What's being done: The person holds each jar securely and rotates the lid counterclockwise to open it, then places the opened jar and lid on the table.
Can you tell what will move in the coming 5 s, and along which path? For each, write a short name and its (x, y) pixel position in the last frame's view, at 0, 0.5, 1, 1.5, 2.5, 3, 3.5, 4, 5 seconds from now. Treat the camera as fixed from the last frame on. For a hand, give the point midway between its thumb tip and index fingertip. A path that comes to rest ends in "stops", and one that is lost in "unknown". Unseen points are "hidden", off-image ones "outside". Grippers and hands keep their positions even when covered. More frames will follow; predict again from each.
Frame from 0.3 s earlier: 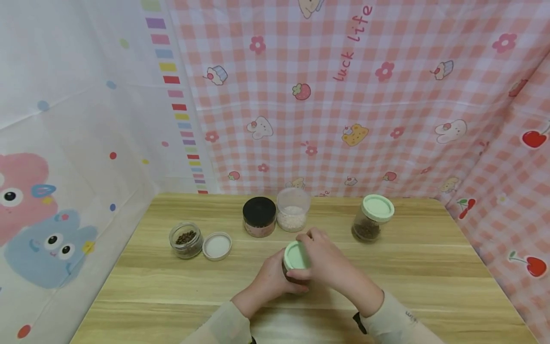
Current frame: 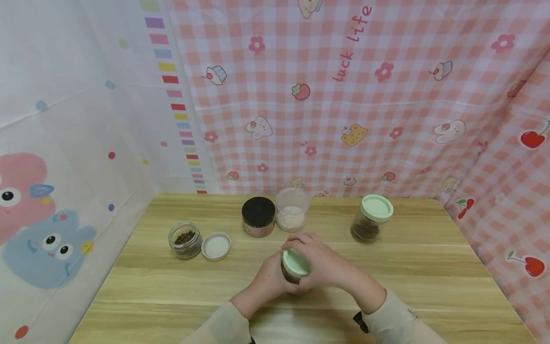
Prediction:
mint green lid: (297, 260) (297, 258) (297, 260) (297, 259) (298, 260) (297, 258) (297, 260) (296, 257) (329, 241)
right hand: (287, 261) (288, 252) (285, 259) (288, 255) (289, 259) (288, 253) (285, 257) (287, 252) (322, 237)

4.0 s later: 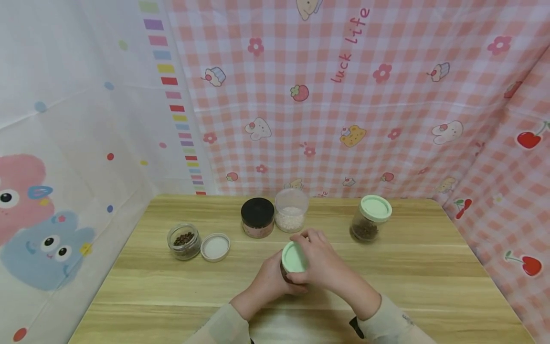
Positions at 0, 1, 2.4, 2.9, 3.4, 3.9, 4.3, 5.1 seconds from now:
mint green lid: (296, 258) (328, 241) (323, 273) (327, 278) (325, 279) (325, 279) (325, 279) (319, 277)
left hand: (301, 264) (299, 264) (299, 264) (299, 263) (298, 263) (298, 263) (297, 262) (290, 261)
right hand: (287, 253) (321, 238) (320, 267) (324, 271) (324, 275) (323, 276) (320, 275) (315, 273)

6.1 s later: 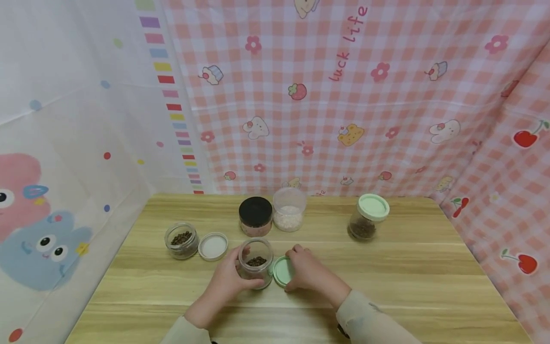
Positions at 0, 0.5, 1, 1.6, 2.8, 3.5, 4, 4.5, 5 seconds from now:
tall clear glass jar with brown contents: (255, 263) (232, 264) (207, 265) (183, 266) (176, 262) stops
mint green lid: (285, 271) (265, 272) (244, 273) (223, 275) (215, 274) stops
left hand: (257, 258) (234, 260) (211, 263) (188, 265) (181, 259) (181, 259) (175, 253) (152, 228) (218, 223)
right hand: (284, 268) (264, 270) (243, 273) (223, 276) (213, 273) (214, 270) (212, 272) (242, 255) (269, 232)

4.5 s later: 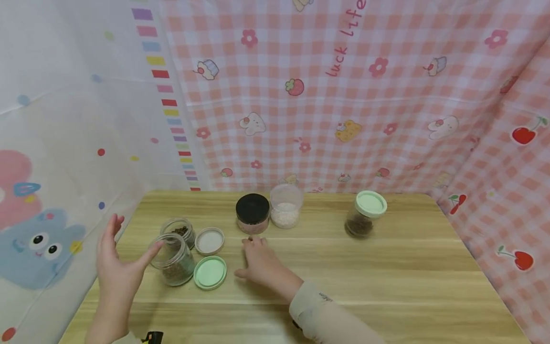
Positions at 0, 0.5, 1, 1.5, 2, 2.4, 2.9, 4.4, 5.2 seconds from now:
short clear jar with reddish contents: (253, 224) (253, 224) (253, 224) (252, 225) (253, 225) (252, 225) (255, 234) (282, 277) (290, 285)
black round lid: (253, 207) (253, 207) (253, 207) (252, 208) (252, 208) (252, 209) (255, 218) (283, 258) (290, 266)
left hand: (147, 226) (214, 221) (238, 217) (238, 213) (240, 212) (243, 212) (244, 222) (271, 261) (275, 267)
right hand: (239, 253) (266, 230) (266, 221) (265, 214) (259, 211) (260, 212) (263, 222) (290, 265) (297, 269)

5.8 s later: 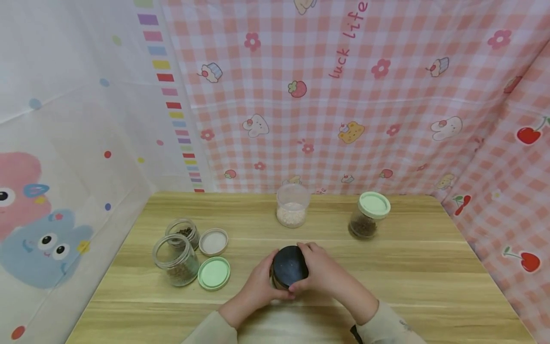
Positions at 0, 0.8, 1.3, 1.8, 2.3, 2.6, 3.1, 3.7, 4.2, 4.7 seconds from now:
right hand: (291, 260) (288, 262) (285, 262) (283, 262) (283, 260) (284, 261) (279, 267) (279, 266) (279, 258) (280, 259)

